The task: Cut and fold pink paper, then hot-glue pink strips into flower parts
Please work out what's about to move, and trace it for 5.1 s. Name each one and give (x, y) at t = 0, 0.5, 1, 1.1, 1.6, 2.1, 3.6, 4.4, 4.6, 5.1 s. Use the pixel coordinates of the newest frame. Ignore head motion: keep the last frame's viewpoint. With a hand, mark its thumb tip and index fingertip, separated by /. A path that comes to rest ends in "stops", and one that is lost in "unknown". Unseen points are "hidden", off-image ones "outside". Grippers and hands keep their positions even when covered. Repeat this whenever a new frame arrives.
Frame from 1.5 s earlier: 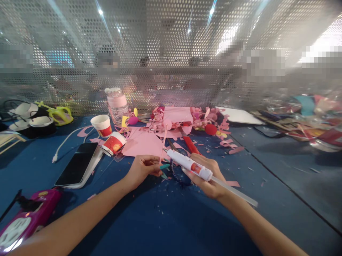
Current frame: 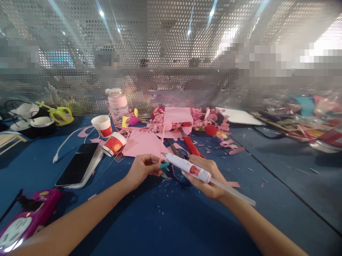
white hot glue gun: (190, 169) (190, 170) (189, 169) (190, 169) (189, 170) (190, 169) (202, 145) (204, 148) (214, 159) (214, 159)
thin pink paper strip: (162, 144) (162, 144) (162, 144) (162, 144) (162, 144) (163, 145) (163, 145) (171, 152) (174, 154) (174, 153)
left hand: (164, 166)/(162, 163) (164, 166)/(163, 163) (164, 166)/(162, 163) (164, 166)/(161, 163) (164, 166)/(162, 163) (163, 167)/(162, 164) (164, 167)/(161, 163) (169, 173)/(169, 171) (169, 174)/(169, 172) (170, 176)/(171, 172)
right hand: (187, 173)/(194, 176) (188, 174)/(195, 178) (188, 174)/(194, 178) (188, 174)/(195, 178) (188, 174)/(192, 178) (188, 173)/(195, 177) (202, 152)/(206, 149) (193, 152)/(199, 158) (185, 157)/(188, 166) (179, 159)/(184, 166)

